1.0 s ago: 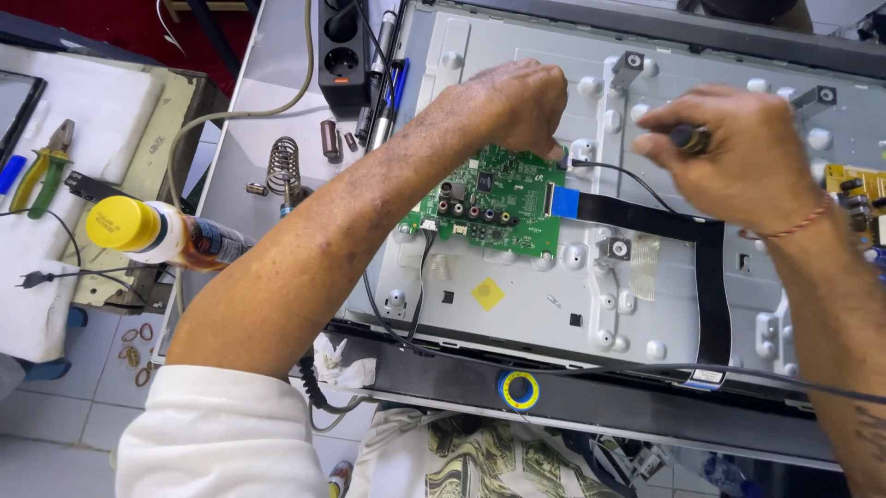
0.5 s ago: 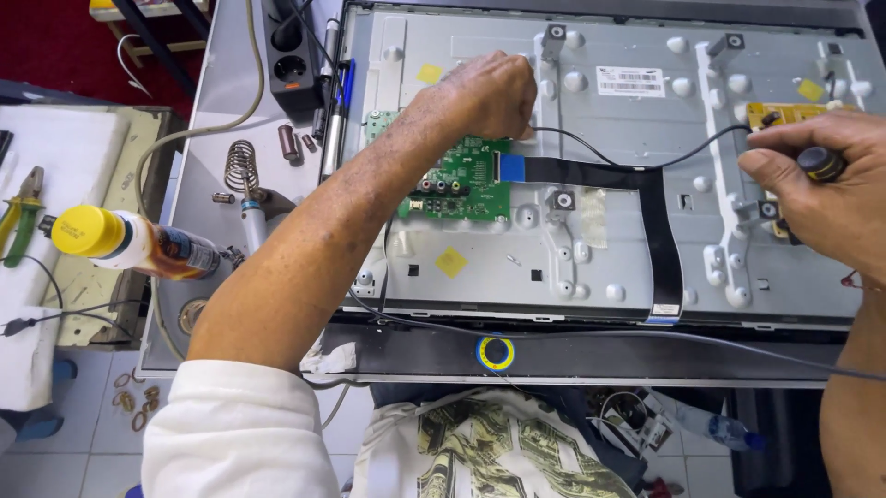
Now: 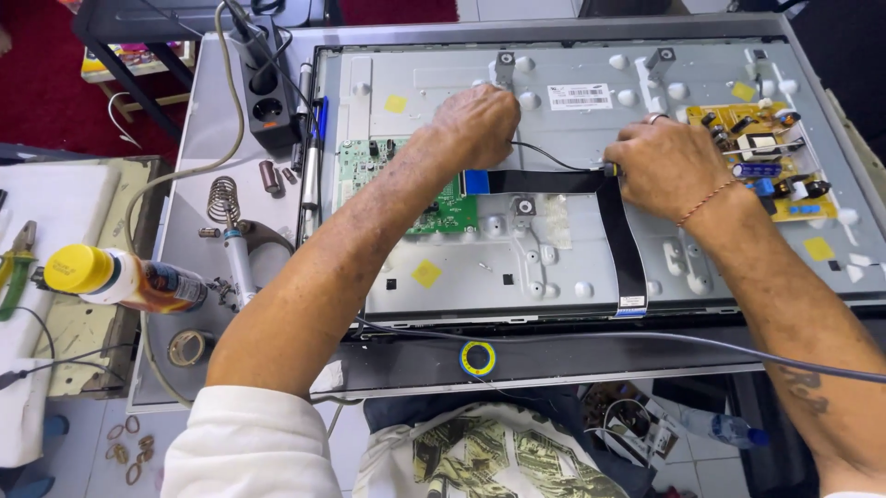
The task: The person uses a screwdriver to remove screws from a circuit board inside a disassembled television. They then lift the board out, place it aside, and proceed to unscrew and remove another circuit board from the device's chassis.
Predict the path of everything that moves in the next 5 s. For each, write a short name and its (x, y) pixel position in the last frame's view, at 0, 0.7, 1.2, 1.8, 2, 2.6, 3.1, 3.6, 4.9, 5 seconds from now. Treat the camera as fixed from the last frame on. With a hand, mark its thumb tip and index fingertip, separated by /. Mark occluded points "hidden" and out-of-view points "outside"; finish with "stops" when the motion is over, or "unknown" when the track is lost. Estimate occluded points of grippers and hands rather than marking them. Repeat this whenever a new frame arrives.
black and yellow screwdriver: (611, 169) (635, 138) (592, 203) (607, 197) (595, 212) (577, 202) (576, 214) (604, 228) (614, 257) (613, 260)
left hand: (490, 135)/(496, 145) (530, 157)/(513, 135) (550, 188)/(526, 179) (539, 189)/(522, 174) (547, 171)/(521, 171) (547, 154)/(521, 158) (547, 157)/(526, 146) (547, 175)/(519, 165) (549, 190)/(530, 165) (549, 191)/(530, 165)
right hand: (633, 168)/(612, 163) (622, 147)/(622, 141) (581, 212)/(571, 196) (584, 208)/(585, 201) (585, 220)/(574, 199) (552, 202)/(563, 196) (560, 209)/(562, 207) (575, 213)/(580, 217) (583, 229)/(594, 238) (585, 232)/(594, 241)

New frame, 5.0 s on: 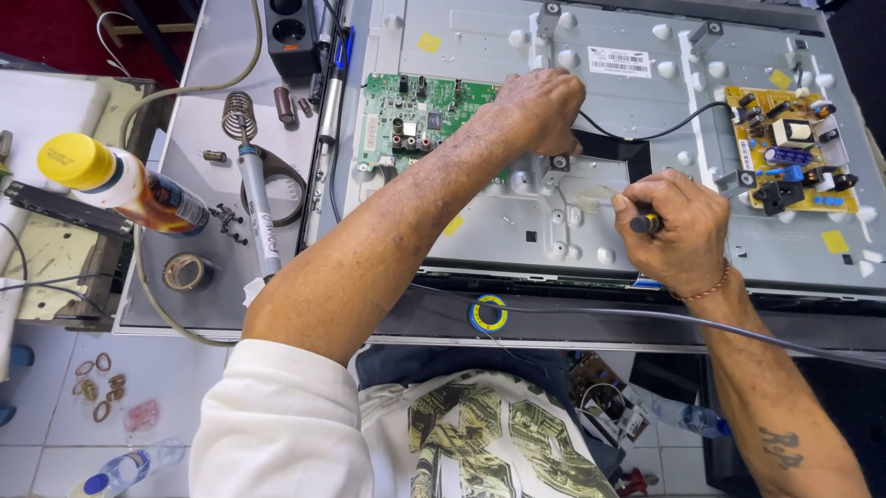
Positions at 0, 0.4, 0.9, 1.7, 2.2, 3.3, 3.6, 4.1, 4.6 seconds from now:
black and yellow screwdriver: (647, 224) (652, 190) (626, 150) (627, 140) (638, 140) (634, 148) (629, 137) (613, 129) (678, 134)
strip of clear tape: (592, 195) (599, 176) (588, 181) stops
left hand: (581, 153)/(565, 125) (579, 155)/(564, 124) (580, 151)/(558, 130) (581, 155)/(566, 123) (586, 155)/(567, 120) (579, 155)/(568, 123) (574, 145)/(565, 123) (551, 100)/(548, 92) (534, 79)/(534, 79)
right hand: (621, 192)/(629, 203) (625, 169)/(633, 177) (600, 154)/(609, 159) (586, 151)/(619, 162) (599, 154)/(626, 163) (606, 165)/(611, 169) (591, 145)/(610, 154) (575, 143)/(606, 157) (618, 143)/(645, 155)

